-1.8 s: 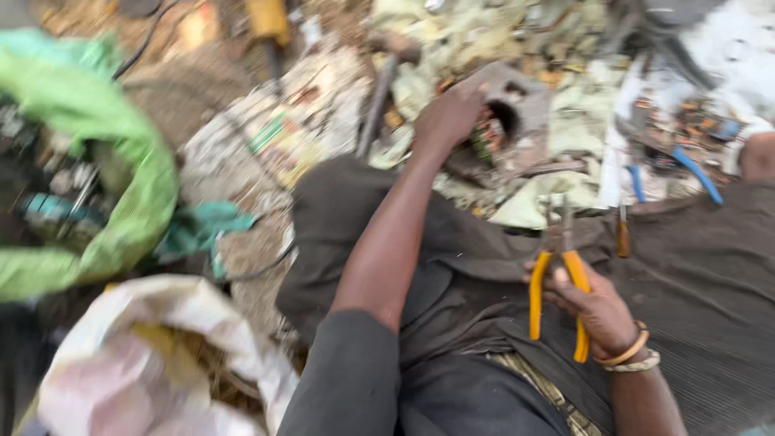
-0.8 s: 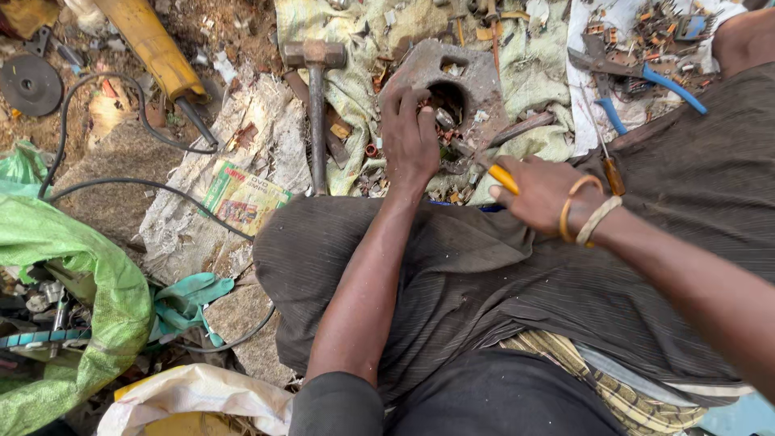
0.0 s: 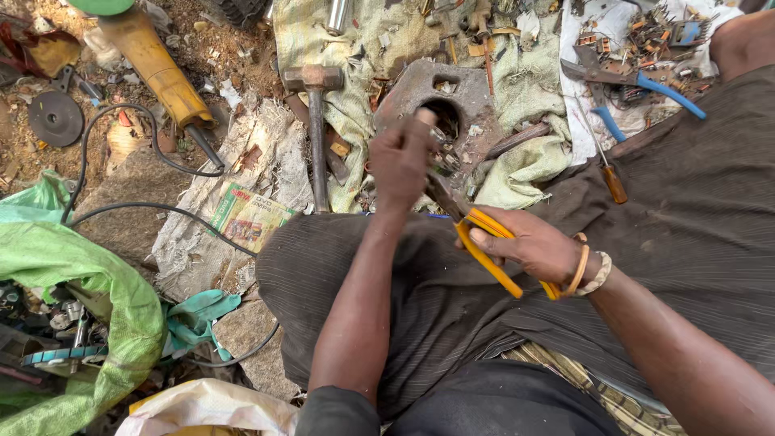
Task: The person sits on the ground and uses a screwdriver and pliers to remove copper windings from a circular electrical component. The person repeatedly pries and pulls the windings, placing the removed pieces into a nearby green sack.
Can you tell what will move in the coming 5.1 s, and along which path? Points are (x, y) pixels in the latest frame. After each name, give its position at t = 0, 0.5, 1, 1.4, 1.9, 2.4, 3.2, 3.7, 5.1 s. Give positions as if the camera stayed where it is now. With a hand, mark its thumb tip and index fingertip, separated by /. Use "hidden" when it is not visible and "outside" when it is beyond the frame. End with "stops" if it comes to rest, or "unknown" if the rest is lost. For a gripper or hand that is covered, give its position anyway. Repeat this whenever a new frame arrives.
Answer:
yellow-handled pliers: (475, 226) (505, 217) (508, 199) (475, 206) (504, 215) (509, 192) (500, 219) (507, 202) (505, 212)
green-rimmed motor stator: (441, 150) (430, 147) (424, 150) (430, 155) (427, 152) (424, 151) stops
left hand: (424, 113)/(433, 133) (411, 125)/(394, 121) (410, 135)/(391, 127) (411, 129)/(383, 114) (411, 132)/(391, 119) (407, 139)/(390, 129) (407, 134)/(390, 126) (408, 136)/(388, 125) (382, 128)/(370, 122)
right hand: (474, 238)/(467, 240) (501, 214)/(491, 226) (500, 190)/(496, 208) (462, 196)/(456, 198) (493, 208)/(485, 217) (493, 188)/(494, 207) (498, 219)/(481, 224) (500, 211)/(494, 186) (497, 211)/(484, 210)

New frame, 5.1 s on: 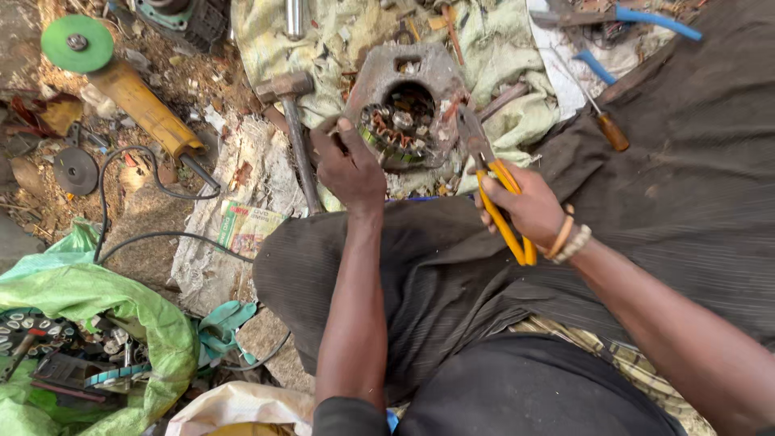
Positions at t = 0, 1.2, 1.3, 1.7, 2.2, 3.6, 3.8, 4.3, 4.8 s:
yellow-handled pliers: (493, 182) (492, 155) (493, 149) (477, 196) (469, 226) (464, 189) (471, 220) (474, 225) (528, 195)
left hand: (351, 122)/(343, 118) (386, 112)/(369, 135) (384, 114)/(369, 131) (376, 117)/(379, 133) (375, 161)/(410, 175) (355, 117)/(347, 118) (369, 153)/(385, 154) outside (369, 81)/(367, 82)
right hand: (483, 182)/(473, 184) (475, 153)/(466, 161) (472, 147)/(472, 161) (464, 195)/(457, 197) (463, 230)/(460, 235) (455, 183)/(443, 185) (459, 222)/(456, 226) (471, 225)/(450, 218) (525, 193)/(506, 179)

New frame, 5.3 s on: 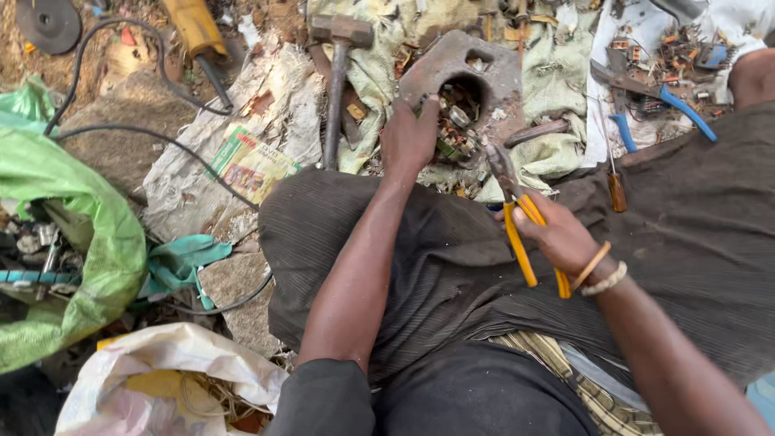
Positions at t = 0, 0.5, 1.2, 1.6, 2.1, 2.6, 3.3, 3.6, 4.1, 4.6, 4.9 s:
yellow-handled pliers: (517, 208) (524, 197) (528, 191) (498, 217) (535, 167) (502, 185) (506, 199) (513, 195) (497, 179) (482, 202) (515, 229)
left hand: (435, 100)/(408, 109) (432, 106)/(415, 96) (436, 119)/(420, 102) (425, 113)/(405, 99) (426, 114)/(408, 100) (421, 114)/(406, 103) (418, 110)/(405, 100) (428, 120)/(408, 103) (433, 121)/(407, 102) (427, 125)/(407, 106) (411, 98)/(371, 81)
right hand: (514, 213)/(505, 199) (526, 182)/(503, 197) (517, 192)/(511, 199) (497, 208)/(481, 214) (530, 183)/(506, 143) (492, 192)/(512, 192) (488, 195)/(491, 207) (511, 202)/(511, 180) (500, 196)/(506, 171) (470, 190)/(469, 198) (502, 226)/(492, 228)

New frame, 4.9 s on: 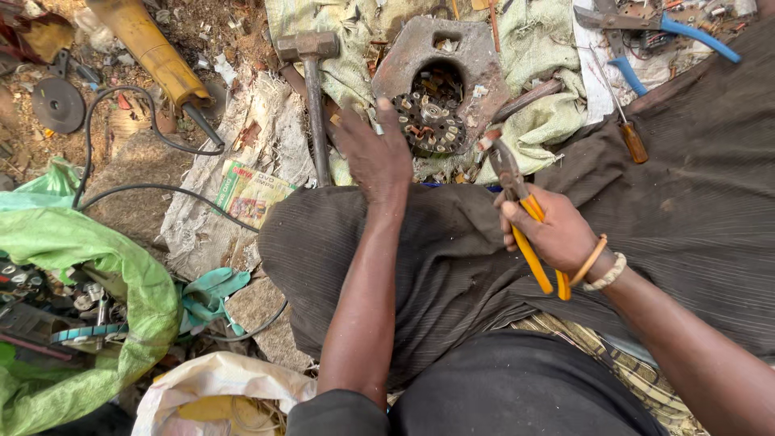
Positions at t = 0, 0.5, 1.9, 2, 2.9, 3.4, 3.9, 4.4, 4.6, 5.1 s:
yellow-handled pliers: (521, 206) (495, 166) (477, 226) (502, 187) (511, 198) stops
orange-handled screwdriver: (626, 124) (626, 124) hidden hidden (623, 118) (636, 121) (503, 202) (487, 209) (474, 211) (490, 132)
left hand: (383, 98)/(341, 91) (387, 92)/(381, 121) outside outside (407, 107)/(396, 123) (408, 103)/(405, 118) (411, 112)/(388, 123) (413, 119)/(391, 131) (407, 121)/(379, 124) (412, 126)/(378, 132)
right hand: (505, 206)/(498, 209) (505, 186)/(495, 155) (455, 243)/(452, 238) (482, 214)/(482, 215) (599, 133)/(615, 129) (628, 127)/(642, 116) (516, 210)/(517, 193) (505, 226)/(499, 204) (488, 230)/(487, 207) (511, 137)/(496, 122)

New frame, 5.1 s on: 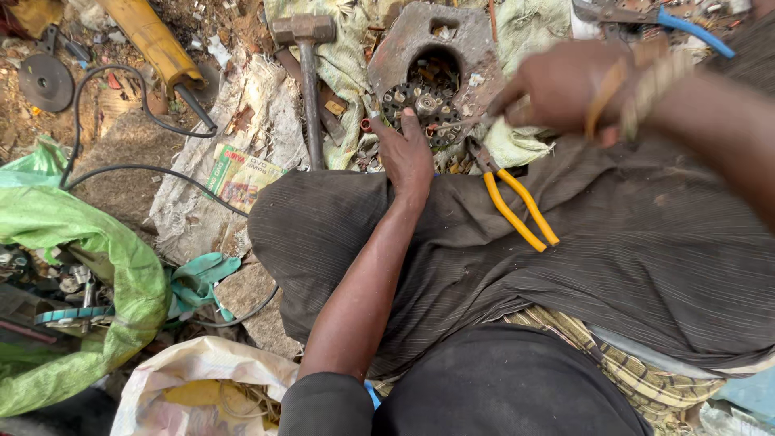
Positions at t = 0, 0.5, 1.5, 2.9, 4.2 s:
orange-handled screwdriver: (484, 117) (469, 186) (550, 176) hidden (607, 117)
green-rimmed motor stator: (420, 115) (423, 119) (419, 115) (295, 85) (84, 292)
left hand: (408, 115)/(374, 121) (403, 120)/(377, 128) (130, 237)/(125, 227) (70, 357)/(41, 374) outside
right hand: (505, 125)/(491, 111) (473, 206)/(474, 185) (559, 203)/(548, 177) (308, 155)/(332, 56) (676, 113)/(677, 82)

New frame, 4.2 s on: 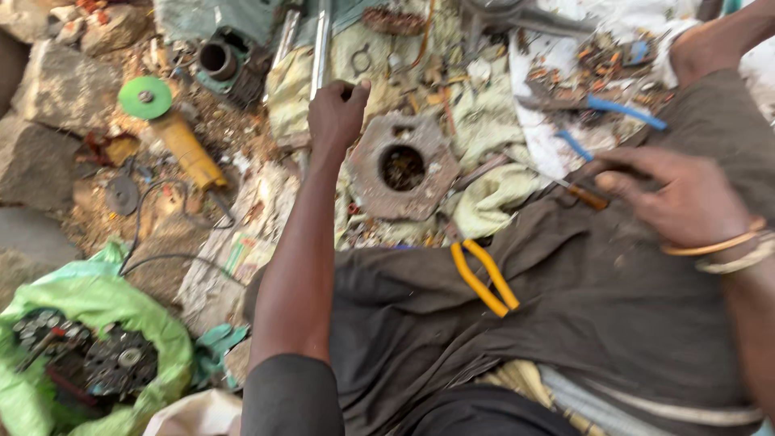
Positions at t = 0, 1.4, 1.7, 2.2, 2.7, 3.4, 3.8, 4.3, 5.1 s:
orange-handled screwdriver: (569, 188) (569, 188) (569, 188) (569, 188) (569, 188) (569, 188) (574, 181) (570, 183) (536, 210)
copper-wound motor stator: (395, 21) (402, 174) (404, 175) (335, 160) (395, 169) (403, 181) (406, 179) (412, 175) (405, 183)
left hand: (367, 80)/(355, 96) (420, 203)/(372, 150) (434, 208)/(391, 140) (298, 184)/(330, 140) (423, 202)/(383, 144) (376, 171)/(367, 167) (385, 179)/(371, 184) (402, 172)/(385, 169) (421, 203)/(397, 180)
right hand: (601, 185)/(603, 157) (563, 240)/(568, 215) (568, 233)/(573, 209) (568, 231)/(574, 206) (564, 236)/(570, 212) (532, 230)/(541, 217) (576, 206)/(587, 186) (580, 201)/(590, 183) (536, 220)/(543, 203)

